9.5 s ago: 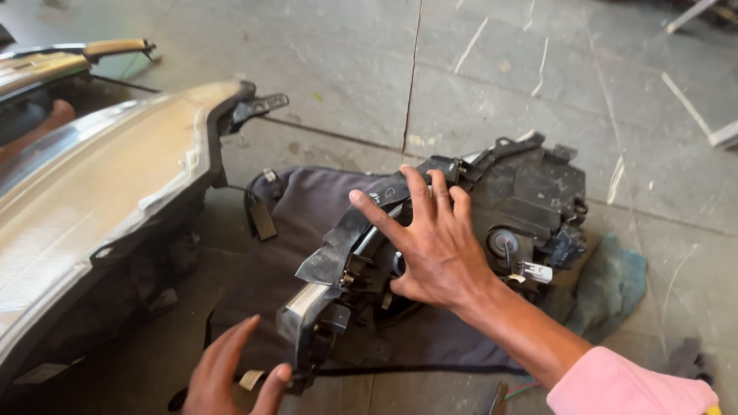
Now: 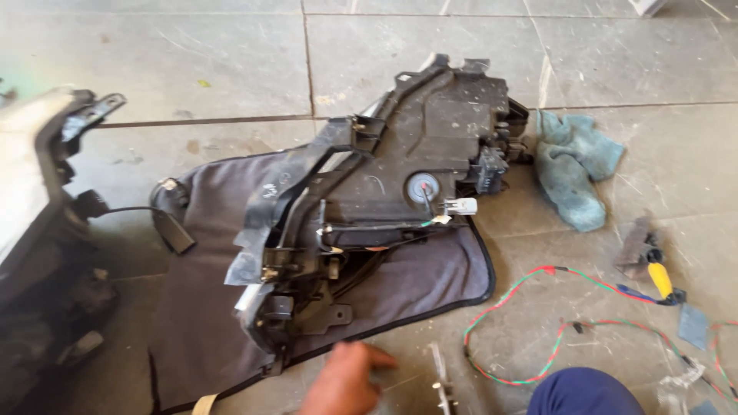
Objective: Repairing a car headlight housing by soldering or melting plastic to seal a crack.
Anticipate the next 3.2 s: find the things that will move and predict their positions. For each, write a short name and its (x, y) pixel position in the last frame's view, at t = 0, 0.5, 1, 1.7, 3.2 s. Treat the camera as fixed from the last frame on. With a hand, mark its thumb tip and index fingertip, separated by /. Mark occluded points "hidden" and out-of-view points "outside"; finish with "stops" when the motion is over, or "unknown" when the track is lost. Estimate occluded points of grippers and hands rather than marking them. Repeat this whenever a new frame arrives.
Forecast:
small metal mesh piece: hidden (353, 362) (329, 353) (317, 310) (324, 313)
left hand: (368, 372)/(385, 352) (353, 375)/(356, 365) (329, 360)/(330, 349) (321, 324)/(311, 316) (338, 345)/(319, 314)

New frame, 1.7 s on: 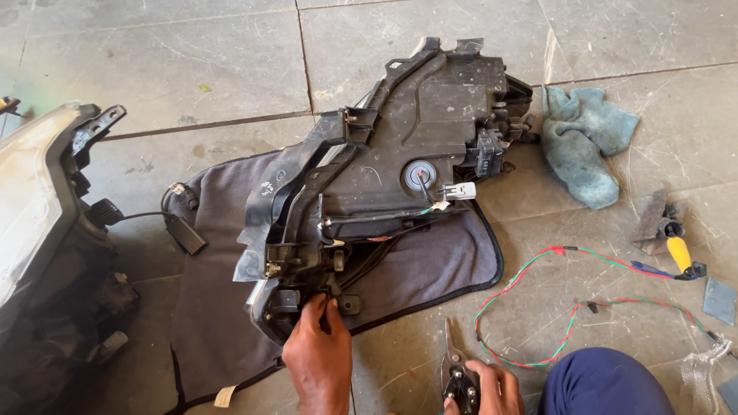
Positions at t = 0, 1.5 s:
left hand: (330, 304)/(321, 296) (348, 323)/(329, 295)

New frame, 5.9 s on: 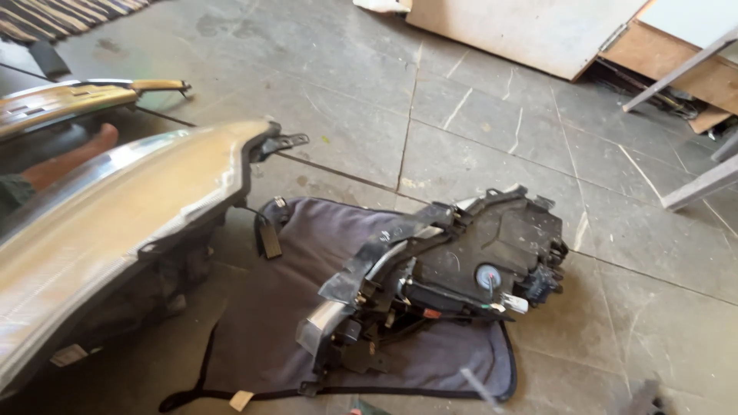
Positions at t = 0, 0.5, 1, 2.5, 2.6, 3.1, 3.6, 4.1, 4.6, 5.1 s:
teal cloth: hidden hidden (372, 414) outside outside outside stops

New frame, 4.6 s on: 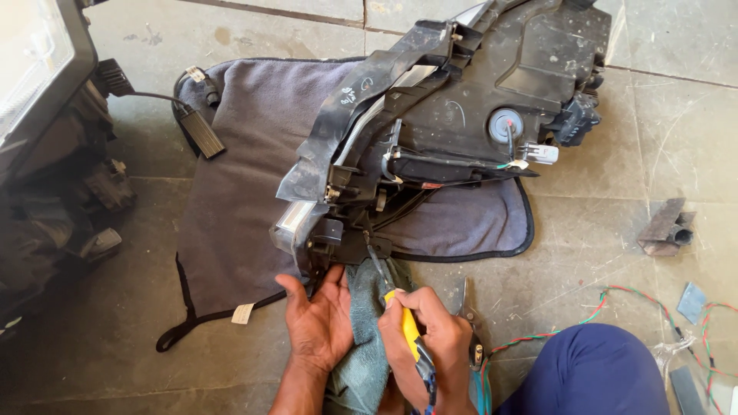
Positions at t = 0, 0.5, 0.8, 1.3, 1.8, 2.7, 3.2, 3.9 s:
teal cloth: (364, 340) (368, 342) (368, 349) (365, 351) (363, 352) (361, 352) (360, 358) (357, 359)
right hand: (391, 301)/(396, 304) (394, 301)/(401, 313) (395, 304)/(402, 316) (390, 301)/(398, 316) (389, 301)/(398, 317) (386, 302)/(395, 312) (385, 304)/(394, 318) (380, 304)/(389, 318)

